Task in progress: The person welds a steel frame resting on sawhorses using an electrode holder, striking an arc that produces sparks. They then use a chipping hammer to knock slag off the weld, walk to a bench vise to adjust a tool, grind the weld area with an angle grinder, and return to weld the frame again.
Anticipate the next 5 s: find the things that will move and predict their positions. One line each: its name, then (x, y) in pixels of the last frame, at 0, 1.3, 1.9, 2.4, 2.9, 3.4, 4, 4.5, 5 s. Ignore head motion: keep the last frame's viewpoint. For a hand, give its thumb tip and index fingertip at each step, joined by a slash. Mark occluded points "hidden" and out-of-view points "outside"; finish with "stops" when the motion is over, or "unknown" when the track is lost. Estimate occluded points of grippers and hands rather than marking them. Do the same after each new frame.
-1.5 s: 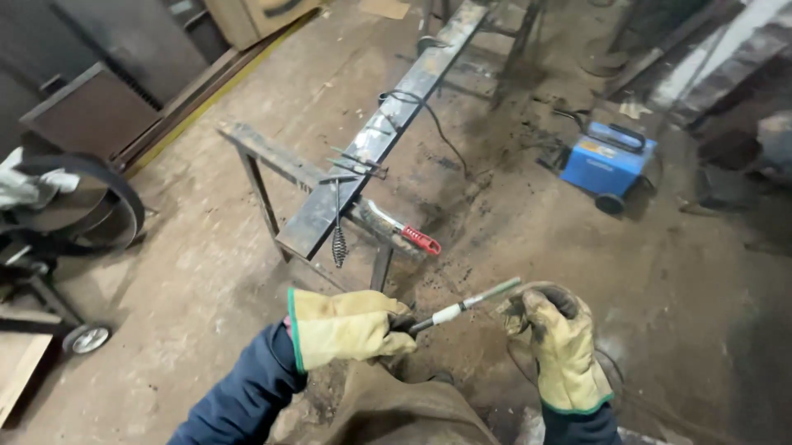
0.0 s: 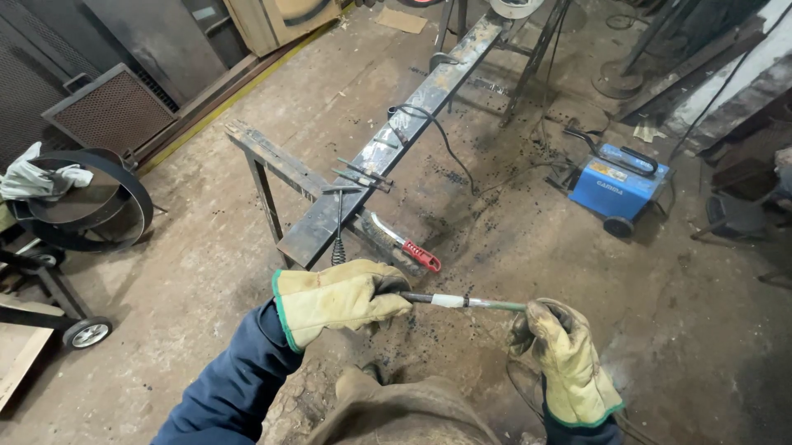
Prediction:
dark metal rod with white sleeve: (439, 300) (438, 315) (436, 356) (446, 332) (469, 276) (492, 214) (546, 115) (506, 36) (478, 34)
greenish metal rod: (497, 305) (478, 325) (471, 348) (485, 337) (539, 267) (551, 187) (591, 106) (564, 66) (545, 58)
left hand: (404, 310)/(399, 311) (389, 314)/(403, 313) (431, 378)/(418, 377) (440, 341)/(444, 349) (470, 283)/(461, 283) (492, 215)/(480, 214) (547, 111)/(542, 108) (511, 29)/(501, 31) (472, 23)/(470, 29)
right hand: (540, 310)/(527, 315) (482, 339)/(483, 323) (484, 359)/(486, 352) (531, 345)/(512, 333) (549, 281)/(536, 270) (557, 196)/(552, 189) (606, 107)/(598, 105) (573, 68)/(570, 69) (554, 57)/(551, 62)

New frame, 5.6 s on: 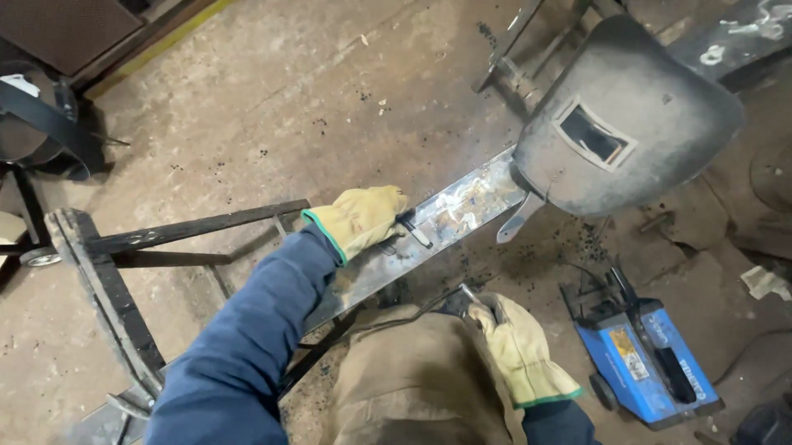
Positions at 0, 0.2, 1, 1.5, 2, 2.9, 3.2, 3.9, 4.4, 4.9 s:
greenish metal rod: (473, 297) (459, 277) (443, 259) (443, 259) (444, 260) (457, 258) (439, 255) (457, 223) (444, 229) (455, 237)
metal C-clamp: (385, 247) (385, 247) (385, 247) (385, 247) (385, 247) (384, 239) (399, 225) (409, 220) stops
left hand: (395, 228)/(399, 215) (398, 222)/(395, 207) (400, 213)/(405, 199) (401, 213)/(405, 200) (399, 212)/(405, 198) (361, 230)/(364, 226) (371, 224)/(373, 219) (385, 218)/(385, 214) stops
right hand: (478, 310)/(481, 302) (464, 290)/(466, 280) (447, 270)/(447, 260) (449, 271)/(447, 262) (451, 270)/(448, 264) (438, 259)/(454, 248) (427, 256)/(436, 239) (446, 232)/(467, 211) (446, 237)/(458, 219) (436, 230)/(419, 222)

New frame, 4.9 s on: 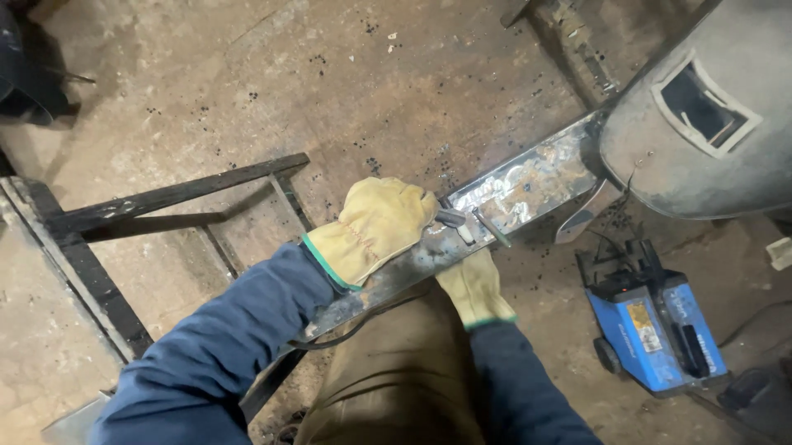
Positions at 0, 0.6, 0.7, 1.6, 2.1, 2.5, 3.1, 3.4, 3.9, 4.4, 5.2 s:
greenish metal rod: (491, 227) (491, 227) (491, 227) (491, 227) (491, 227) (491, 227) (493, 225) (498, 250) (490, 258) (485, 269) (479, 276)
left hand: (420, 219)/(422, 212) (422, 214)/(424, 211) (422, 214)/(422, 212) (416, 218)/(420, 215) (414, 216)/(423, 206) (414, 218)/(422, 208) (406, 316)/(384, 285) (422, 380)/(406, 345) (410, 382)/(399, 343) (365, 361)/(352, 341) (284, 320)/(263, 308)
right hand: (470, 223)/(449, 212) (499, 236)/(480, 219) (495, 237)/(482, 221) (467, 220)/(456, 211) (447, 232)/(450, 216) (445, 247)/(452, 223) (520, 242)/(517, 236) (519, 262)/(510, 263) (508, 274)/(496, 279) (503, 294)/(495, 290) (505, 295)/(503, 301)

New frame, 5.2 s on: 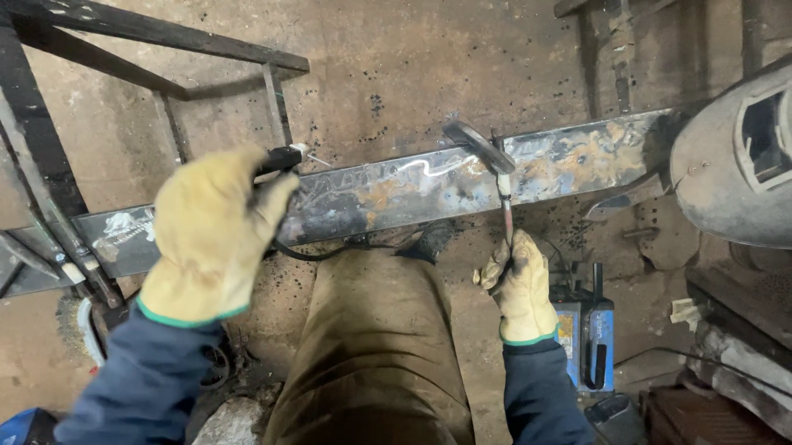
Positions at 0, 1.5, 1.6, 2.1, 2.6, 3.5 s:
greenish metal rod: (507, 221) (496, 219) (494, 217) (499, 217) (501, 216) (525, 258)
black and white electrode holder: (280, 159) (328, 171) (354, 187) (369, 200) (374, 204) (294, 119)
left hand: (297, 190)/(272, 168) (356, 264)/(356, 237) (374, 259)/(368, 233) (381, 259)/(366, 228) (382, 260)/(374, 229) (356, 165)/(308, 116)
right hand: (528, 248)/(509, 257) (521, 239)/(500, 246) (520, 247)/(502, 243) (531, 244)/(502, 245) (532, 235)/(505, 252) (552, 292)/(513, 292)

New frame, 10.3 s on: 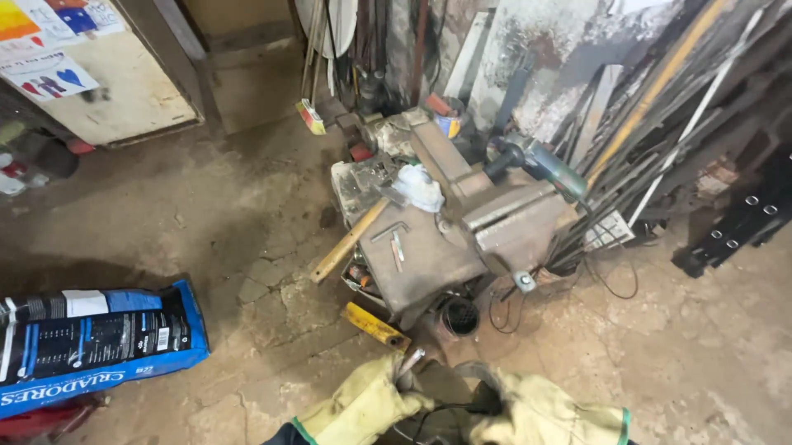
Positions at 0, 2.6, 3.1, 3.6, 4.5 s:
greenish metal rod: (411, 362) hidden hidden hidden (673, 186)
green angle grinder: (542, 163) (542, 163) (542, 163) (542, 163) (617, 264)

